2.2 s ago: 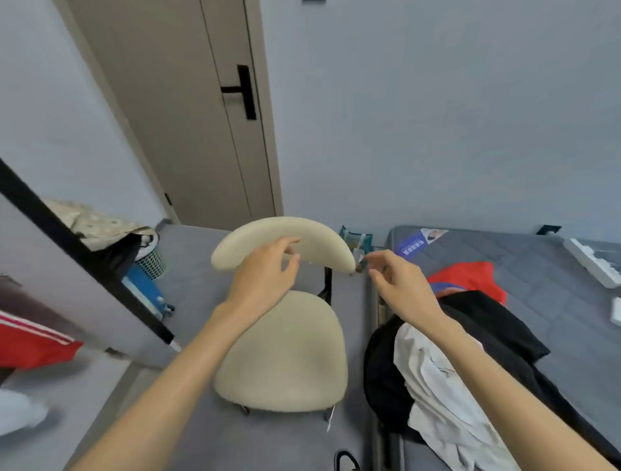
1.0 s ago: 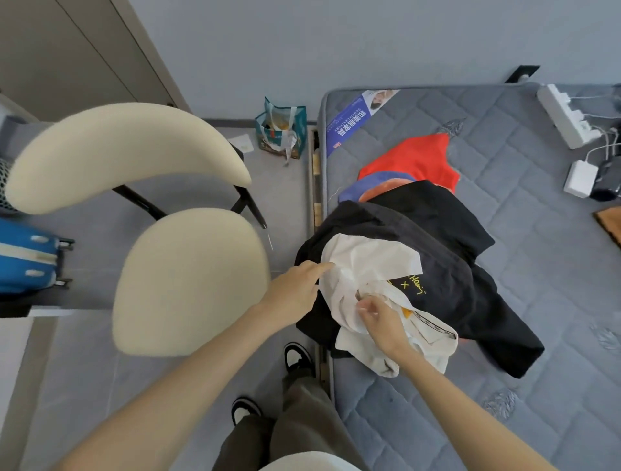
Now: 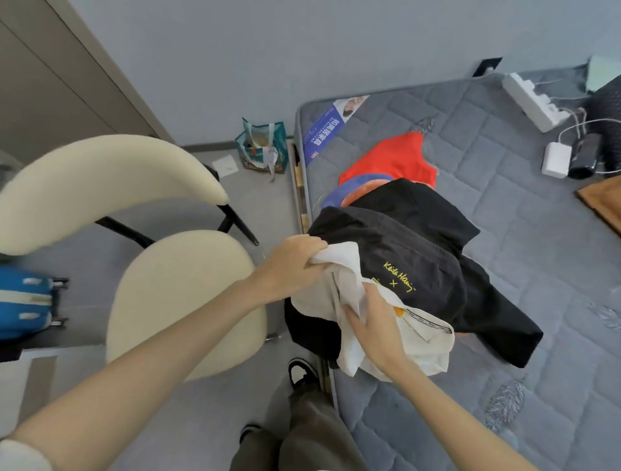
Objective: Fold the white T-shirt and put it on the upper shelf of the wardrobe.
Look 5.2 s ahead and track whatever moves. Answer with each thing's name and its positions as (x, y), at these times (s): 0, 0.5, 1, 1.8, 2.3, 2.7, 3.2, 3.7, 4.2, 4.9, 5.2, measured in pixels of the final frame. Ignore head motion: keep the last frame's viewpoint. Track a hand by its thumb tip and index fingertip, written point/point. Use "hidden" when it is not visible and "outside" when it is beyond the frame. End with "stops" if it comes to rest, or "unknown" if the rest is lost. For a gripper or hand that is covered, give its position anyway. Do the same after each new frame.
white printed T-shirt: (344, 296) (148, 320) outside outside outside outside (133, 338) (202, 366) (251, 402) (240, 362) (234, 338)
left hand: (332, 259)/(321, 263) outside unknown
right hand: (345, 308)/(353, 289) (182, 206)/(156, 212) outside outside outside outside (131, 284)/(169, 270) (238, 354)/(258, 330) (303, 389)/(300, 379) (230, 308)/(224, 306) (242, 266)/(242, 255)

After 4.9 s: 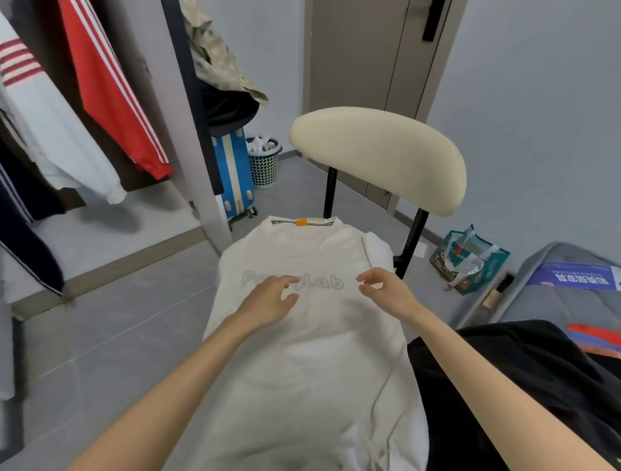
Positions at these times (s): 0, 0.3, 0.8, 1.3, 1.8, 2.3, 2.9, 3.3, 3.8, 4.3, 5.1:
white printed T-shirt: (310, 340) (314, 329) (316, 326) (319, 322) (313, 326) (304, 331) (282, 330) (278, 310) (280, 301) (271, 299) (291, 318)
left hand: (296, 293)/(298, 277) (335, 287)/(334, 269) (340, 293)/(338, 277) (339, 294)/(339, 275) (315, 295)/(319, 279) (300, 283)/(305, 273) (206, 306)/(210, 308) (217, 310)/(219, 309) (229, 296)/(211, 291) (178, 283)/(175, 275) (233, 276)/(244, 267)
right hand: (360, 284)/(355, 278) (386, 284)/(393, 279) (389, 281)/(392, 300) (415, 277)/(412, 279) (347, 277)/(347, 276) (351, 296)/(348, 278) (248, 285)/(241, 272) (228, 271)/(217, 268) (228, 269)/(222, 270) (232, 267)/(222, 268) (291, 252)/(288, 248)

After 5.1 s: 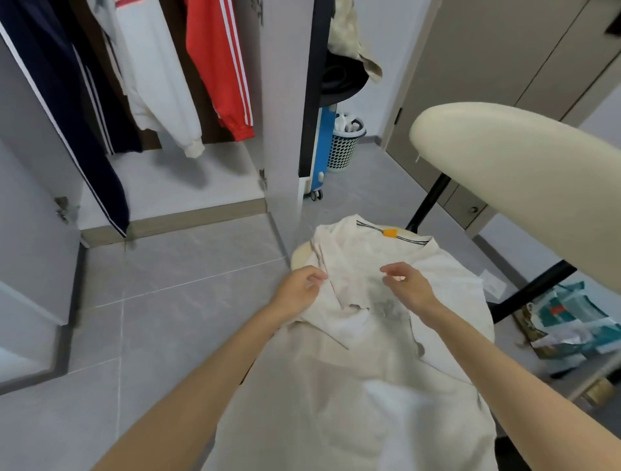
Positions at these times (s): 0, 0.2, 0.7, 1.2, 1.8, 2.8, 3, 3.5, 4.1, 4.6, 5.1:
white printed T-shirt: (369, 359) (363, 353) (372, 329) (374, 322) (374, 319) (384, 317) (384, 315) (382, 317) (384, 288) (381, 332) (367, 389)
left hand: (311, 287)/(325, 279) (301, 293)/(311, 278) (324, 244)/(329, 230) (333, 232)/(332, 239) (345, 226)/(346, 217) (364, 253)/(351, 229) (361, 252)/(345, 213) (360, 247)/(350, 212) (349, 180)/(352, 182) (349, 236)/(360, 226) (350, 345)/(333, 344)
right hand: (386, 276)/(381, 269) (332, 294)/(341, 276) (403, 268)/(401, 270) (391, 266)/(387, 271) (405, 253)/(398, 249) (419, 278)/(434, 264) (419, 278)/(435, 241) (419, 276)/(435, 257) (460, 224)/(465, 216) (466, 260)/(463, 255) (450, 383)/(434, 372)

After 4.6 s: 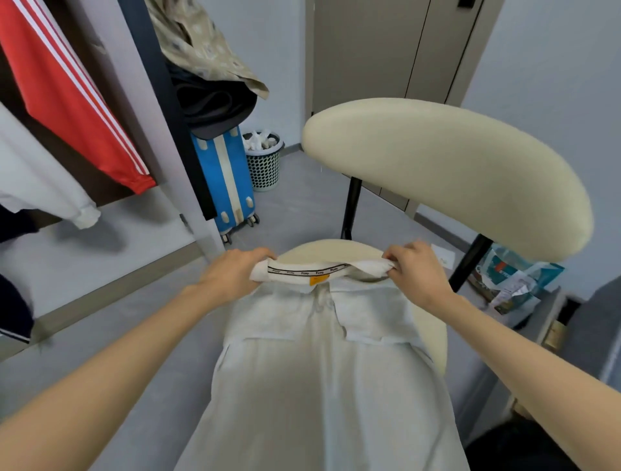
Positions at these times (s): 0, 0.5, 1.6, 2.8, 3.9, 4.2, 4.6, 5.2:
white printed T-shirt: (325, 374) (322, 451) (322, 393) (338, 317) (331, 350) (331, 347) (328, 348) (327, 344)
left hand: (265, 276)/(275, 262) (288, 410)/(273, 412) (263, 318)/(263, 297) (252, 219)/(263, 204) (254, 286)/(248, 271) (255, 269)/(244, 264) (209, 265)/(210, 272) (290, 270)/(292, 252)
right hand: (390, 264)/(386, 259) (407, 408)/(390, 399) (359, 318)/(362, 295) (411, 234)/(411, 230) (367, 331)/(360, 312) (329, 320)/(317, 297) (326, 322)/(317, 299) (343, 303)/(340, 281)

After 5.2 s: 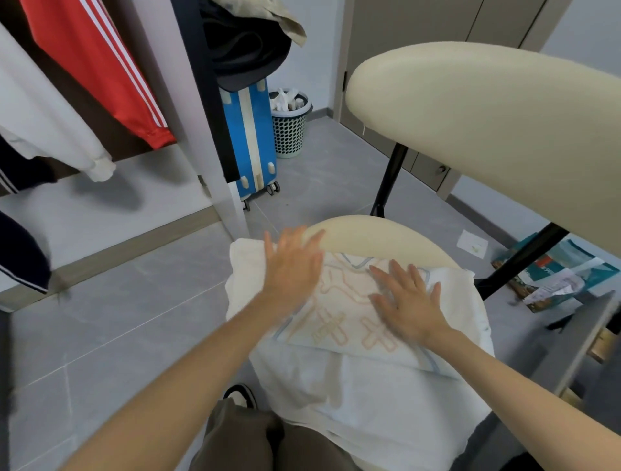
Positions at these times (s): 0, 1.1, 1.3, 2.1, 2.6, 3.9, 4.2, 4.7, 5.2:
white printed T-shirt: (354, 335) (355, 339) (358, 308) (358, 287) (365, 300) (386, 336) (368, 326) (381, 325) (375, 325)
left hand: (319, 248)/(322, 228) (288, 269)/(287, 255) (280, 229)/(287, 225) (268, 268)/(287, 248) (353, 286)/(356, 260) (340, 292)/(340, 270) (305, 250)/(304, 232) (287, 211)/(288, 217) (266, 241)/(252, 261)
right hand: (375, 291)/(372, 265) (402, 288)/(409, 275) (419, 247)/(427, 243) (418, 349)/(430, 345) (405, 308)/(413, 279) (452, 337)/(454, 302) (371, 297)/(370, 268) (359, 294)/(358, 271) (354, 297)/(350, 267)

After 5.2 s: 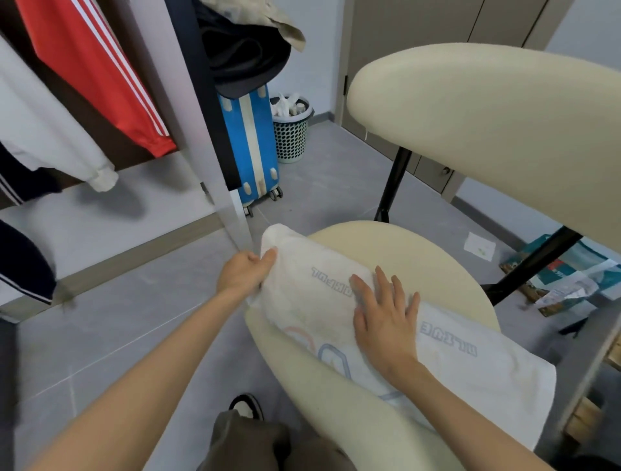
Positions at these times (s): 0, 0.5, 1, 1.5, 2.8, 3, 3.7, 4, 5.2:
white printed T-shirt: (383, 335) (383, 333) (380, 332) (374, 339) (390, 360) (389, 358) (406, 205) (463, 101) (406, 369)
left hand: (271, 249)/(256, 271) (256, 253)/(249, 240) (362, 305)/(365, 276) (368, 386)/(357, 313) (292, 316)/(332, 286) (300, 319)/(330, 286) (327, 84)/(378, 21) (306, 141)/(449, 20) (363, 365)/(363, 368)
right hand: (362, 306)/(356, 276) (375, 319)/(383, 286) (449, 338)/(463, 313) (410, 315)/(410, 290) (365, 287)/(370, 296) (360, 290)/(375, 294) (490, 90)/(475, 67) (546, 136)/(516, 124) (459, 356)/(446, 361)

